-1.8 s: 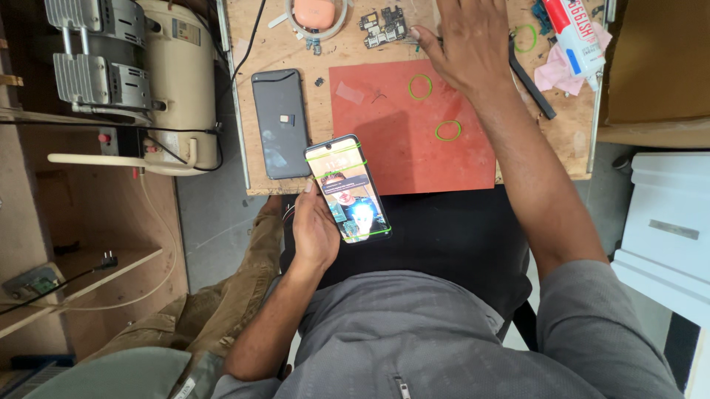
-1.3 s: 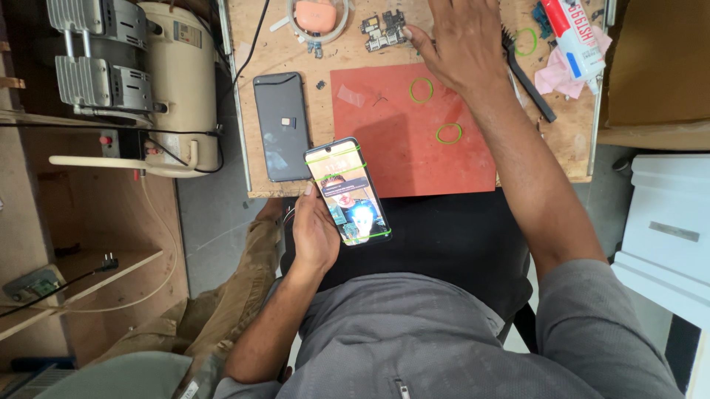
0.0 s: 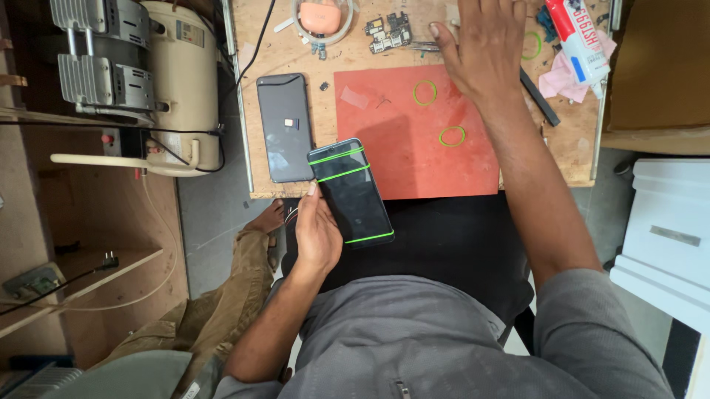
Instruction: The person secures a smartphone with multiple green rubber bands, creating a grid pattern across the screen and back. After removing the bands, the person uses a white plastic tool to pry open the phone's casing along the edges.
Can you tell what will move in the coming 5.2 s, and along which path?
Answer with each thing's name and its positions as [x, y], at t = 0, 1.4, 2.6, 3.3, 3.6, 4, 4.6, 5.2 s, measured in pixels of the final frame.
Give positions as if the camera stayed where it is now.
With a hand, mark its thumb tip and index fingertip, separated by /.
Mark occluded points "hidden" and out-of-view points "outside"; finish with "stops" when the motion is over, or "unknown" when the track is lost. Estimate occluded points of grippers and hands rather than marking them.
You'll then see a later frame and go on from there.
smartphone with green bands around it: [351, 193] [347, 191] [417, 232] [373, 198] [376, 206] [385, 225] [377, 192] [433, 222]
green rubber band: [451, 136] [451, 136] [451, 136] [408, 202] [422, 194] [526, 163] [485, 196] [430, 205]
left hand: [309, 191]/[325, 183] [306, 187]/[325, 173] [407, 243]/[404, 239] [370, 195]/[375, 188] [364, 195]/[382, 190] [383, 235]/[394, 202] [367, 190]/[380, 168] [426, 230]/[427, 195]
right hand: [439, 31]/outside [424, 110]/[423, 77] [467, 155]/[459, 150] [416, 194]/[410, 188] [461, 189]/[444, 183] outside/[677, 148] [701, 222]/[624, 244] [519, 193]/[433, 167]

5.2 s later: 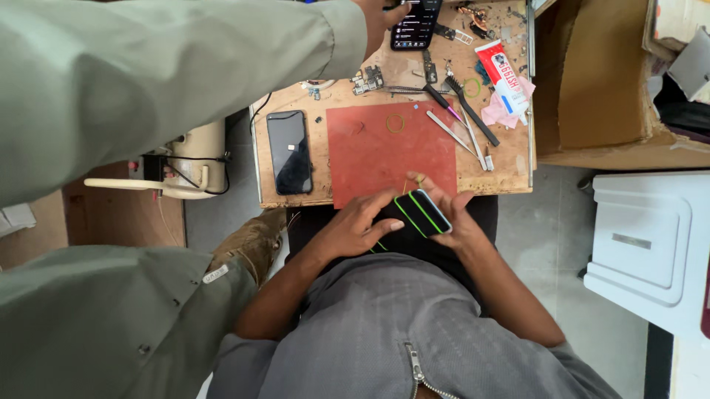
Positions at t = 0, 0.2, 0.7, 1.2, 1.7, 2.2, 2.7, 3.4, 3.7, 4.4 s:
smartphone with green bands around it: [408, 218] [401, 221] [386, 207] [388, 215] [387, 218] [389, 214] [389, 212] [388, 209] stops
green rubber band: [408, 211] [417, 199] [396, 197] [401, 209] [398, 207] [397, 203] [397, 204] [390, 195] stops
left hand: [402, 225]/[402, 197] [386, 223]/[386, 201] [383, 203]/[386, 191] [381, 210]/[384, 199] [384, 212]/[386, 202] [384, 207]/[385, 200] [382, 210]/[383, 198] [383, 201]/[384, 194] stops
right hand: [475, 194]/[410, 180] [449, 215]/[410, 190] [413, 220]/[409, 218] [430, 228]/[425, 226] [431, 218]/[428, 216] [432, 216]/[430, 214] [431, 221]/[432, 216] [416, 195]/[420, 193] [414, 202]/[424, 193] [424, 178]/[425, 173]

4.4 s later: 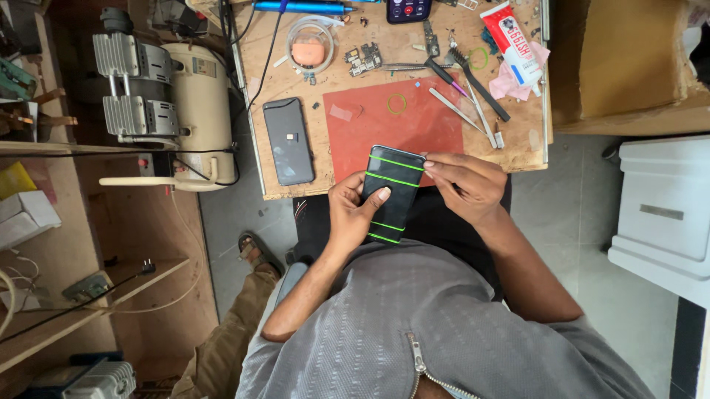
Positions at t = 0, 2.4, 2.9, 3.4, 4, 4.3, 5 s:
smartphone with green bands around it: [392, 195] [320, 161] [322, 165] [305, 167] [359, 166] [351, 186] [390, 198]
green rubber band: hidden hidden hidden [382, 92] [386, 172] [448, 145] [448, 162]
left hand: [388, 191]/[386, 178] [317, 166]/[320, 161] [318, 171]/[319, 163] [305, 170]/[309, 164] [356, 168]/[362, 163] [344, 189]/[354, 183] [377, 216]/[378, 197]

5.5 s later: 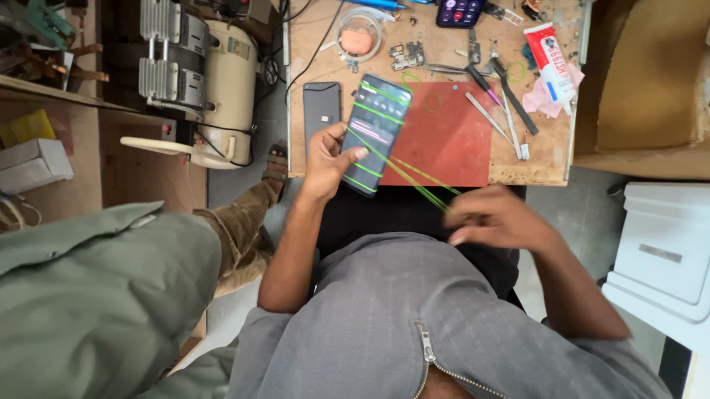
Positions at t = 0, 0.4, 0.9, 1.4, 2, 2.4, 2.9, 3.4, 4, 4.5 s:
smartphone with green bands around it: [373, 134] [358, 129] [428, 166] [414, 163] [416, 156] [419, 160] [425, 163] [437, 157] [442, 162] [434, 155]
green rubber band: [413, 177] [438, 172] [420, 185] [461, 155] [413, 159] [418, 164] [421, 168] [427, 167] [434, 171] [427, 168]
left hand: [369, 152]/[368, 133] [355, 150]/[365, 122] [411, 180]/[411, 159] [393, 174]/[393, 154] [402, 163]/[402, 154] [406, 169]/[405, 161] [411, 171]/[408, 163] [419, 174]/[400, 147] [399, 165]/[400, 157] [397, 160]/[396, 154]
right hand: [448, 244]/[454, 223] [628, 232]/[570, 217] [501, 170]/[424, 158] [527, 167]/[452, 138] [437, 185]/[434, 180] [444, 181]/[445, 177] [449, 179]/[451, 177] [449, 187]/[462, 174] stops

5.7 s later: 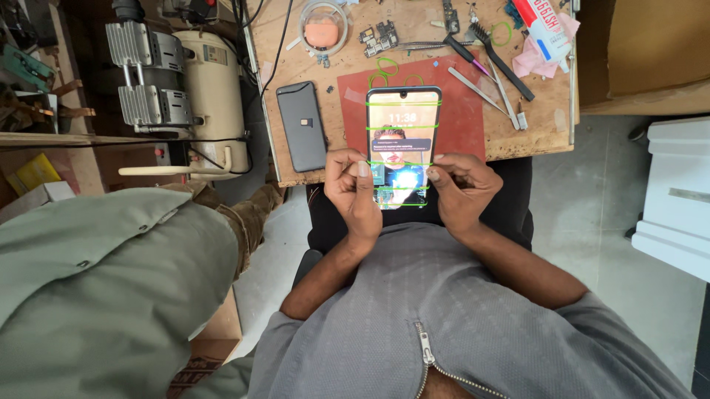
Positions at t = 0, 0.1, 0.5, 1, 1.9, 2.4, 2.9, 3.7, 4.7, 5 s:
smartphone with green bands around it: [403, 147] [403, 146] [404, 149] [398, 183] [399, 200] [397, 219] [396, 217] [367, 170] [392, 210] [388, 214]
yellowish green rubber band: [414, 81] [414, 81] [414, 81] [414, 81] [414, 81] [414, 88] [398, 166] [372, 164] hidden hidden
green rubber band: [401, 164] [401, 164] [402, 165] [398, 196] [398, 209] hidden hidden hidden hidden hidden
left hand: [365, 164]/[363, 161] [364, 164]/[362, 160] [365, 165]/[366, 154] [362, 144]/[424, 139] [369, 162]/[407, 142] [384, 171]/[385, 170] [387, 170]/[390, 161] [323, 126]/[330, 119] [382, 177]/[389, 163] [378, 170]/[373, 177]
right hand: [432, 168]/[438, 159] [432, 167]/[439, 156] [430, 169]/[435, 147] [449, 155]/[454, 140] [450, 111]/[451, 102] [419, 96]/[420, 94] [409, 175]/[407, 174] [417, 194]/[416, 185] [395, 101]/[400, 97] [394, 76]/[396, 73]

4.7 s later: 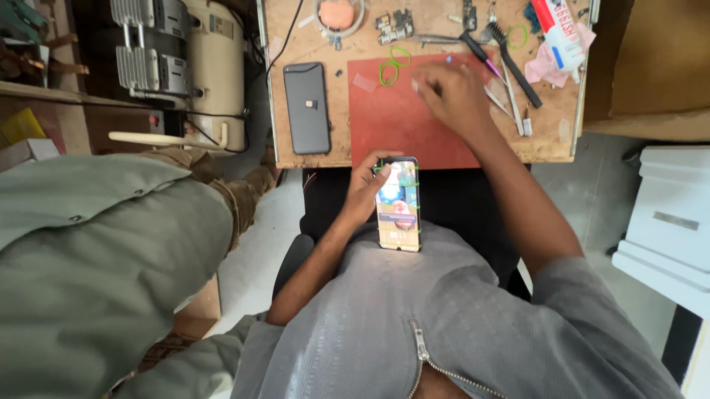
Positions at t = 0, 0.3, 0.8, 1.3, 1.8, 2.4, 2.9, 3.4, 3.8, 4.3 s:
smartphone with green bands around it: [398, 204] [393, 207] [389, 198] [370, 161] [402, 213] [402, 215] [384, 182] [364, 135] stops
green rubber band: [401, 57] [407, 65] [392, 159] [377, 148] hidden hidden hidden hidden hidden hidden
green rubber band: [388, 73] [388, 73] [388, 73] [388, 73] [388, 73] [419, 84] [400, 152] [368, 143] stops
left hand: [391, 170]/[400, 156] [388, 163]/[381, 169] [377, 151]/[381, 147] [333, 114]/[340, 110] [380, 159]/[396, 159] [388, 162]/[396, 170] [358, 133]/[368, 136] [313, 99]/[329, 93] [312, 105]/[327, 98] [311, 107]/[326, 101]
right hand: [413, 95]/[418, 92] [414, 70]/[416, 67] [404, 175]/[404, 173] [413, 186]/[412, 182] [407, 94]/[406, 83] [422, 91]/[421, 92] [421, 165]/[423, 163] [408, 185]/[411, 182] [408, 176]/[413, 153] [414, 166]/[413, 155]

